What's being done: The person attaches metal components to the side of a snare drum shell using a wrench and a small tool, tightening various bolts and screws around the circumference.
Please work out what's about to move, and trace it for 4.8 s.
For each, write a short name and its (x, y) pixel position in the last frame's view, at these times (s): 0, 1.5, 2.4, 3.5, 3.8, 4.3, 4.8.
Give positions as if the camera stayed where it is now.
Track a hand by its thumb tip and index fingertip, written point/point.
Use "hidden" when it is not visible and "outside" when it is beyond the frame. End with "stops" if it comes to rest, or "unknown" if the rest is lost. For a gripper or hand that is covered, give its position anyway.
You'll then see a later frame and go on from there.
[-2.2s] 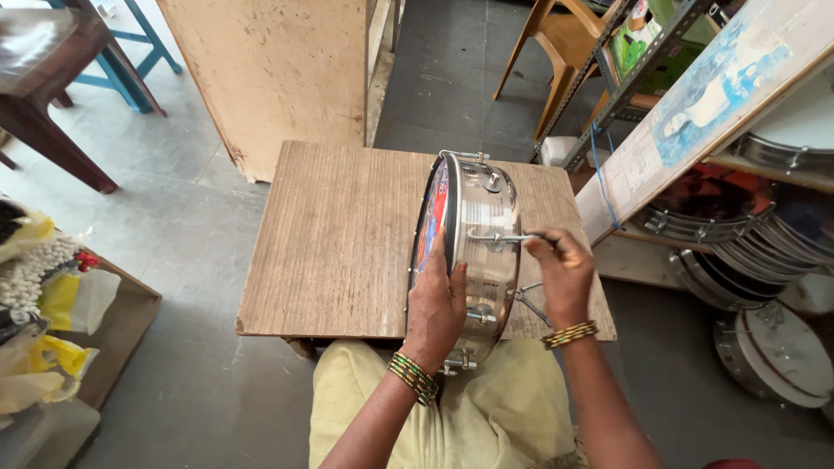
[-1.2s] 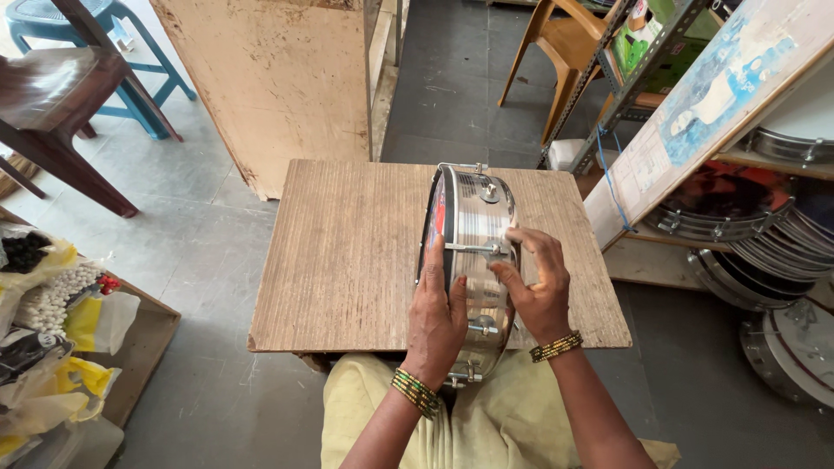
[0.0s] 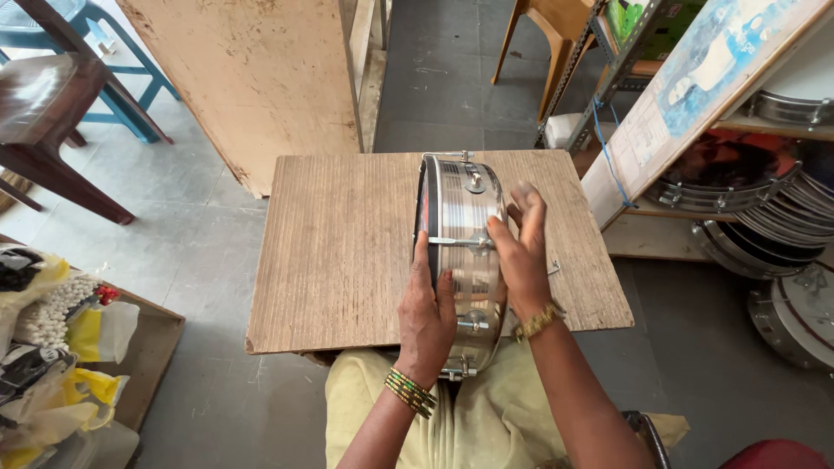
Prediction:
right hand: (490, 220)/(518, 184) (495, 240)/(492, 233) (489, 240)/(491, 234) (482, 239)/(487, 230) (483, 242)/(487, 233) (483, 244)/(485, 233) (475, 241)/(477, 231)

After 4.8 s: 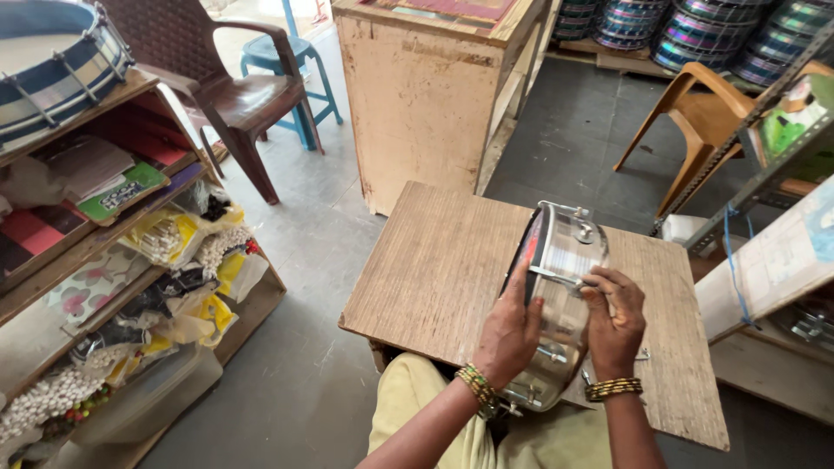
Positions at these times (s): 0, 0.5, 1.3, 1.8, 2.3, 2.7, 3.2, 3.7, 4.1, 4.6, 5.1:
chrome snare drum: (551, 305) (558, 325) (562, 326) (562, 324) (573, 330) (566, 339) (562, 341) (566, 344) stops
metal hook bolt: (558, 276) (557, 344) (537, 373) (536, 371) (553, 365) (551, 373) (547, 375) (547, 382) (551, 385) (556, 385) (564, 385)
metal hook bolt: (642, 357) (642, 357) (642, 357) (659, 352) (706, 320) (708, 306) (649, 286) (641, 282) (650, 313) (613, 312) (608, 298)
left hand: (538, 301)/(521, 257) (541, 300)/(523, 262) (521, 320)/(510, 285) (522, 318)/(509, 286) (538, 318)/(528, 277) (538, 324)/(528, 283) (534, 329)/(525, 287) (535, 332)/(527, 290) (539, 335)/(530, 291) (544, 336)/(532, 290) (552, 338)/(538, 283)
right hand: (582, 289)/(587, 281) (576, 355)/(578, 343) (626, 366)/(632, 384) (631, 374)/(630, 383) (703, 348)/(697, 345) (671, 325)/(676, 305) (614, 291)/(609, 264) (599, 272)/(589, 253) (641, 324)/(634, 308) (619, 330)/(616, 318) (606, 325)/(608, 310)

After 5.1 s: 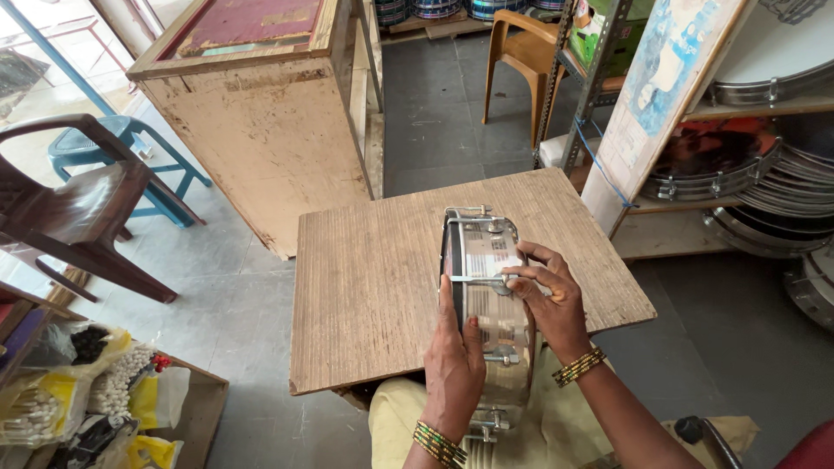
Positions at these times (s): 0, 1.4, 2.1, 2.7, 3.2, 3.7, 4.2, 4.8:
metal hook bolt: (496, 357) (491, 369) stops
metal hook bolt: (480, 279) (477, 292) (471, 301) (467, 299) stops
right hand: (509, 284)/(506, 270) (512, 290)/(512, 281) (507, 267)/(518, 230) (500, 301)/(500, 292) (505, 300)/(503, 288) (505, 295)/(498, 290) (499, 292)/(497, 286) (493, 300)/(492, 291)

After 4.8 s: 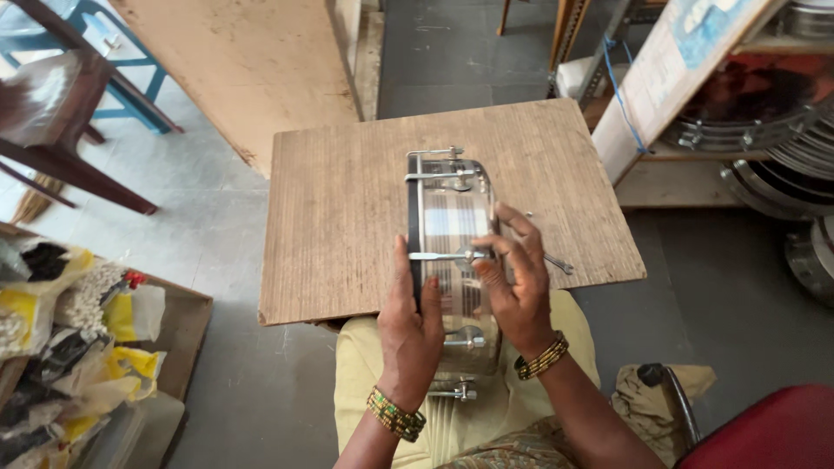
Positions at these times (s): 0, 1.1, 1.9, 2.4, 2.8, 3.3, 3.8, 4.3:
chrome snare drum: (452, 271) (446, 264) (441, 256) (450, 251) (451, 248) (442, 279) (439, 281) (430, 275)
steel open-ended wrench: (556, 262) hidden (538, 252) (526, 253) (530, 253) (592, 248) (541, 269) (492, 286)
metal hook bolt: (463, 341) (441, 344) (436, 327) (448, 326) (452, 332) (456, 353) (458, 347) (452, 351)
metal hook bolt: (443, 255) (415, 263) (411, 246) (431, 242) (434, 243) (437, 265) stops
left hand: (431, 279)/(396, 237) (405, 282)/(371, 244) (403, 268)/(367, 232) (415, 268)/(379, 226) (417, 270)/(375, 224) (421, 287)/(377, 237) (426, 287)/(380, 239) (427, 291)/(385, 243)
right hand: (476, 260)/(477, 248) (539, 230)/(533, 216) (546, 261)/(551, 256) (520, 260)/(532, 255) (525, 260)/(533, 253) (600, 227)/(606, 228) (562, 257)/(581, 247) (502, 286)/(514, 280)

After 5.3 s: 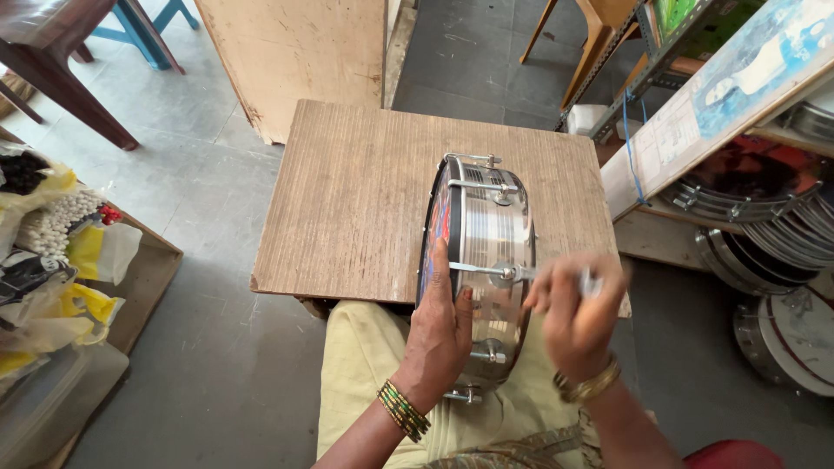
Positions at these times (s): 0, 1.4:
steel open-ended wrench: (555, 278) (569, 265)
left hand: (468, 290)/(435, 237) (471, 306)/(445, 255)
right hand: (558, 267)/(569, 257) (580, 255)/(587, 236)

